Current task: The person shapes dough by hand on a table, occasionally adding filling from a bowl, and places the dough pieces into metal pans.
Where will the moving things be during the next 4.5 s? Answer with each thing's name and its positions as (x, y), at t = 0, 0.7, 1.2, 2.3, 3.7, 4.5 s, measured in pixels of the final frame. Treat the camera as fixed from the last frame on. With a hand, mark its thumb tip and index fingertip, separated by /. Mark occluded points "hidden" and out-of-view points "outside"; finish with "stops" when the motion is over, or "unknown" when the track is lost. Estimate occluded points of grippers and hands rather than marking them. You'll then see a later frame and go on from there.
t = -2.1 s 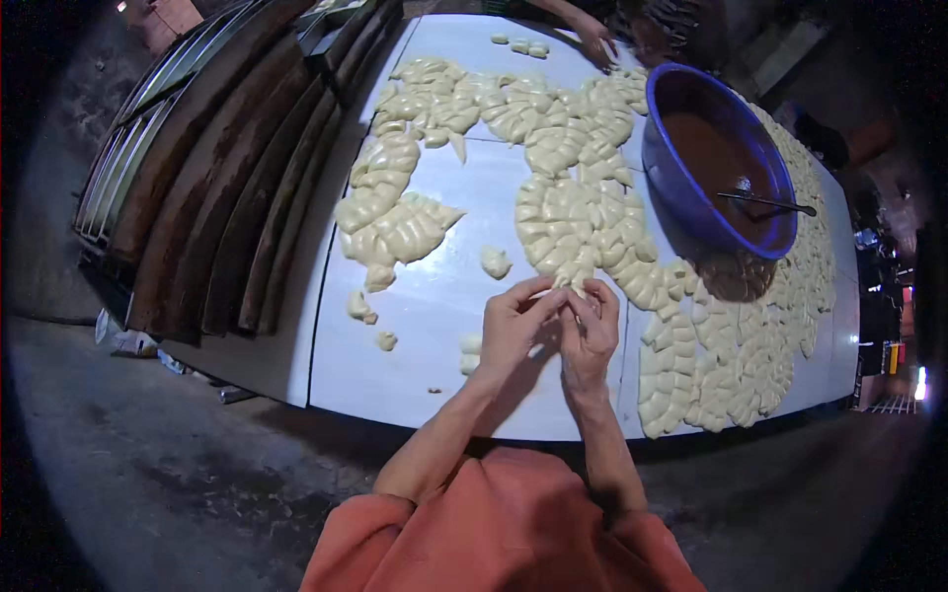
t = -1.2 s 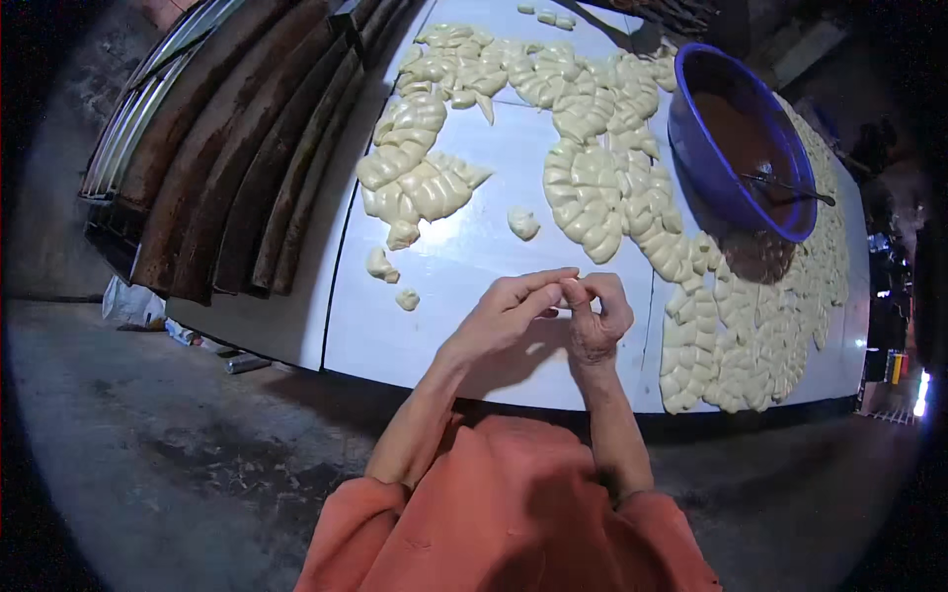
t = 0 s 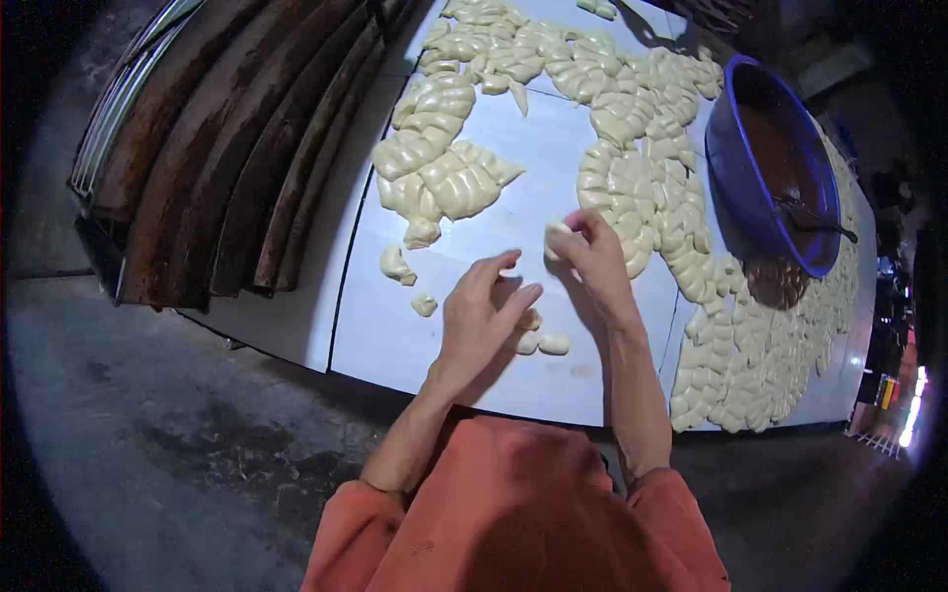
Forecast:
pale dough piece: (558, 240) (686, 291) (750, 199) (610, 246) (553, 317) (546, 326)
left hand: (539, 297)/(519, 258) (705, 331)/(686, 235) (663, 279)/(656, 261) (589, 241)/(594, 240) (552, 301)/(548, 277) (519, 352)/(521, 319)
right hand: (553, 239)/(558, 218) (705, 281)/(700, 261) (745, 196)/(745, 197) (600, 267)/(611, 242) (569, 331)/(569, 304) (555, 344)/(555, 317)

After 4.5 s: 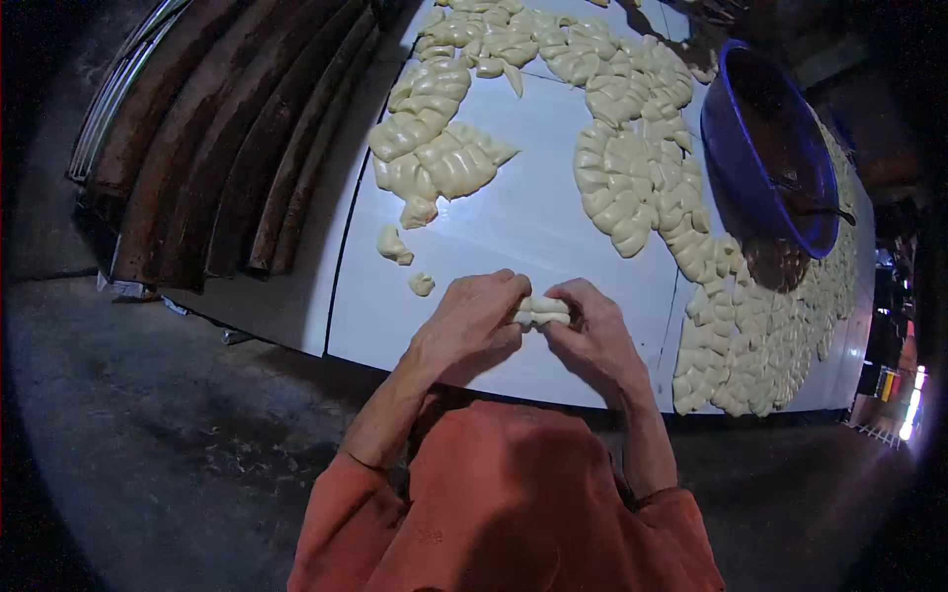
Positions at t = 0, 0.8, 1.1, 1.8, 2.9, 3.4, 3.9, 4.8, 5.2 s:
pale dough piece: (547, 305) (517, 287) (506, 281) stops
pale dough piece: (418, 212) (414, 218) (489, 235) (486, 281) (586, 294) (599, 286) (736, 251) (749, 187) (613, 220)
left hand: (519, 332)/(521, 299) (407, 252)/(398, 222) (437, 218)/(442, 192) (470, 276)/(475, 276) (458, 321)/(427, 257) (593, 311)/(583, 273) (731, 304)/(700, 216) (706, 246)/(698, 233) (587, 217)/(588, 210)
right hand: (555, 323)/(555, 296) (422, 226)/(414, 198) (482, 230)/(486, 212) (484, 290)/(498, 277) (612, 263)/(572, 266) (603, 278)/(608, 268) (761, 237)/(760, 230) (763, 162)/(757, 164) (618, 234)/(632, 195)

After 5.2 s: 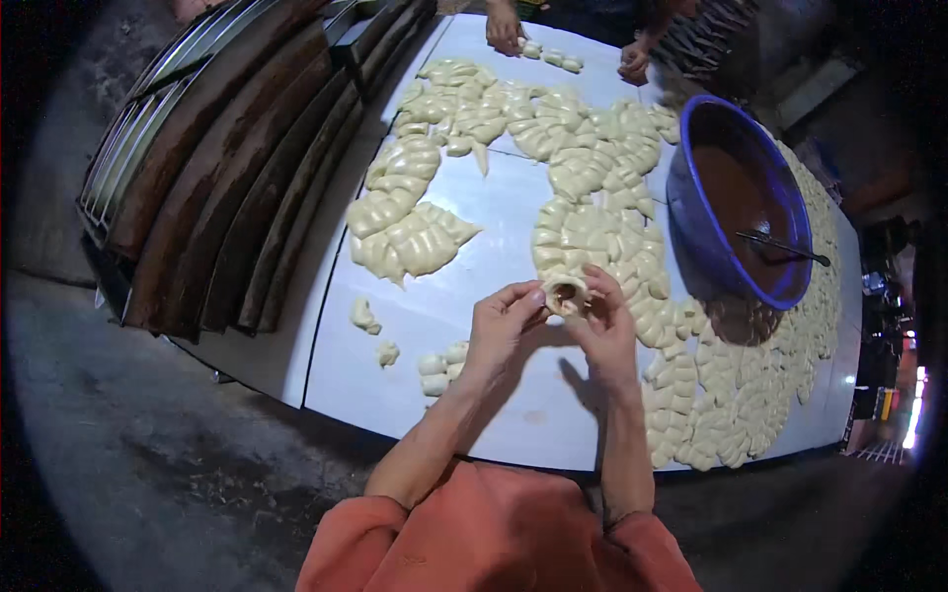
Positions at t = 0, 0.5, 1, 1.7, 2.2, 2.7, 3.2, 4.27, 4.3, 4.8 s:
pale dough piece: (564, 295) (518, 305) (518, 335) (510, 366) (497, 368) stops
pale dough piece: (364, 315) (364, 315) (364, 315) (364, 315) (395, 327) (506, 346) (629, 324) (673, 271) (665, 275) (541, 278)
left hand: (540, 292)/(544, 284) (513, 278)/(517, 277) (514, 322)/(531, 316) (447, 329)/(450, 313) (394, 311)/(392, 309) (490, 342)/(495, 344) (664, 340)/(612, 269) (649, 279)/(655, 278) (643, 276)/(652, 277) (535, 282)/(535, 272)
right hand: (567, 309)/(583, 270) (524, 316)/(524, 293) (521, 328)/(537, 306) (520, 362)/(517, 359) (482, 354)/(488, 316) (519, 338)/(520, 320) (649, 307)/(644, 294) (689, 230)/(681, 233) (675, 236)/(668, 237) (535, 300)/(545, 277)

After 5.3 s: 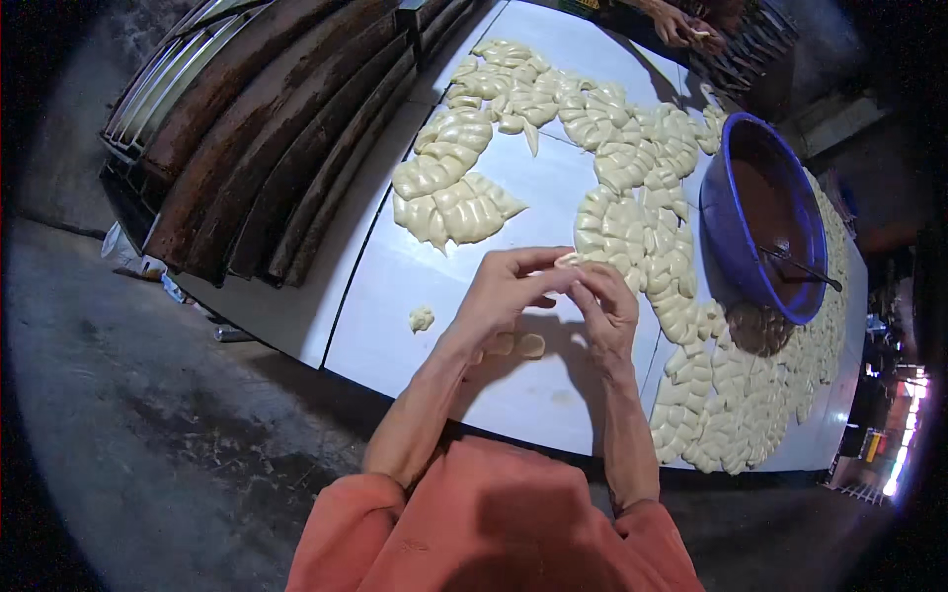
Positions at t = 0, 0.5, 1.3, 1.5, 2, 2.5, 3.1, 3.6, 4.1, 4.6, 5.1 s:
pale dough piece: (570, 263) (555, 313) (520, 322) (525, 320) stops
pale dough wedge: hidden hidden (508, 205) (508, 205) (504, 206) (500, 207) (524, 211) (545, 219) (611, 270) (691, 306) (762, 251)
left hand: (567, 269)/(567, 261) (559, 311)/(570, 301) (510, 350)/(509, 313) (509, 364)/(512, 302) (483, 208)/(482, 183) (494, 206)/(491, 198) (503, 213)/(505, 177) (518, 228)/(519, 220) (604, 292)/(593, 270) (704, 337)/(692, 260) (679, 321)/(671, 292)
right hand: (563, 295)/(565, 272) (561, 298)/(571, 298) (527, 348)/(530, 316) (535, 329)/(534, 298) (495, 201)/(507, 193) (496, 206)/(508, 205) (529, 220)/(532, 198) (533, 227)/(529, 222) (611, 273)/(611, 246) (683, 306)/(686, 295) (764, 247)/(761, 243)

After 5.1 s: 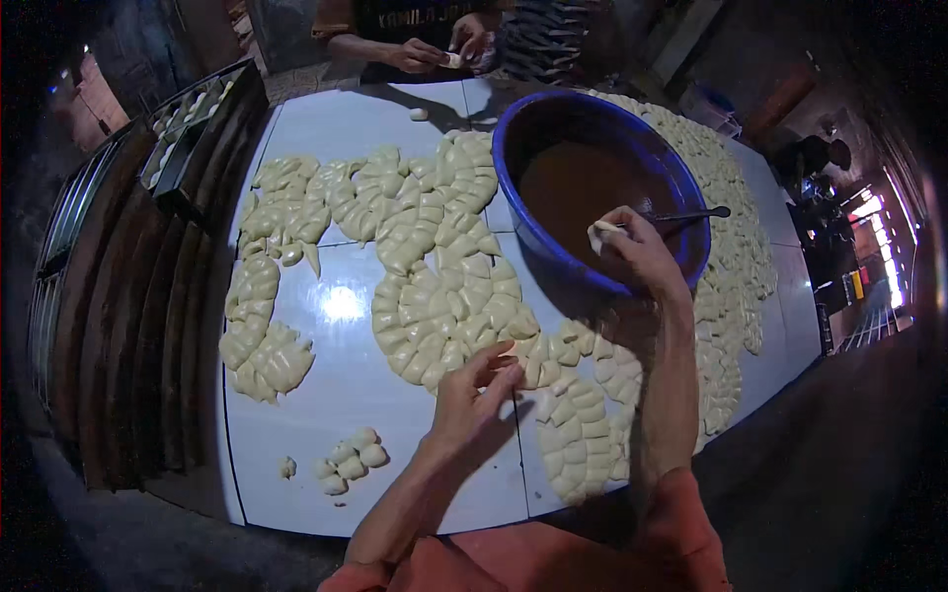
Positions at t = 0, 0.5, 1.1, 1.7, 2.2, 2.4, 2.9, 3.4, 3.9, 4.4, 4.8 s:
pale dough wedge: (604, 237) (582, 255) (483, 332) (409, 374) (410, 386) (418, 403) (401, 426) (394, 431) stops
pale dough piece: hidden hidden hidden hidden hidden hidden hidden (327, 337) (327, 337) (339, 316) (347, 316)
left hand: (518, 375)/(506, 342) (520, 382)/(521, 363) (462, 343)/(489, 337) (387, 376)/(397, 362) (389, 398)/(398, 383) (399, 405)/(410, 387) (373, 411)/(382, 397) (290, 414)/(282, 400) (292, 351)/(267, 325) (311, 347)/(291, 316) (318, 339)/(317, 331)
right hand: (602, 232)/(600, 228) (570, 260)/(572, 261) (498, 304)/(490, 300) (403, 390)/(397, 371) (395, 412)/(389, 394) (403, 400)/(412, 390) (410, 434)/(407, 417) (377, 385)/(383, 376) (298, 332)/(300, 315) (309, 333)/(310, 314) (314, 337)/(318, 329)

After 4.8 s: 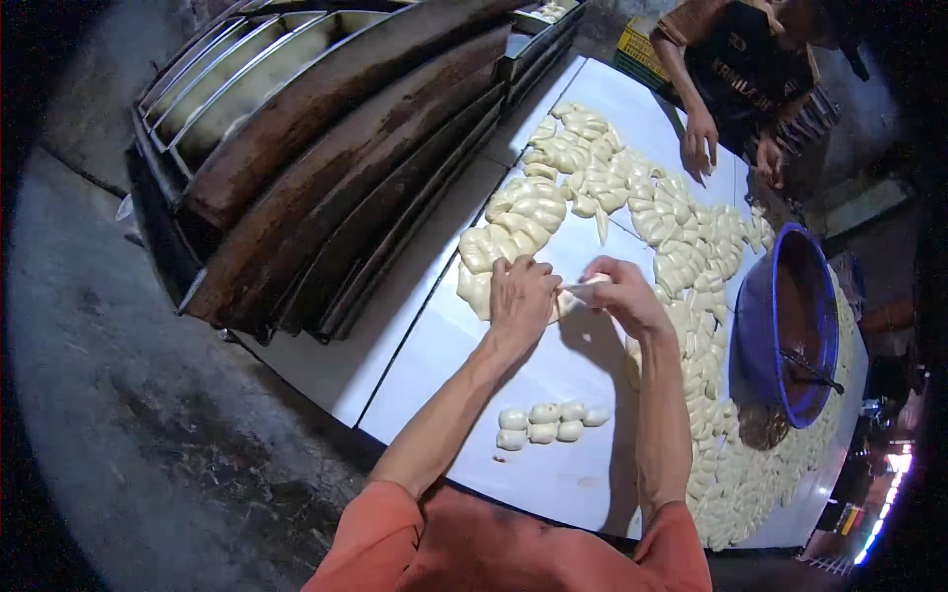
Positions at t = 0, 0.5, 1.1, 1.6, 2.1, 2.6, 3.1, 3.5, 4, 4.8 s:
pale dough piece: (588, 290) (607, 307) (682, 368) (772, 364) (758, 356) (719, 374) (621, 352) (605, 361) (612, 379) (585, 390)
left hand: (557, 294)/(557, 286) (603, 329)/(589, 307) (719, 391)/(714, 327) (699, 424)/(700, 392) (695, 426)/(693, 403) (722, 387)/(725, 387) (617, 354)/(617, 346) (617, 342)/(615, 338) (617, 380)/(629, 371) (574, 425)/(580, 399)
right hand: (581, 297)/(580, 291) (605, 318)/(602, 295) (692, 384)/(705, 355) (793, 354)/(788, 353) (771, 350)/(768, 351) (758, 356)/(750, 352) (623, 374)/(638, 348) (613, 383)/(615, 357) (623, 379)/(630, 375) (596, 422)/(601, 391)

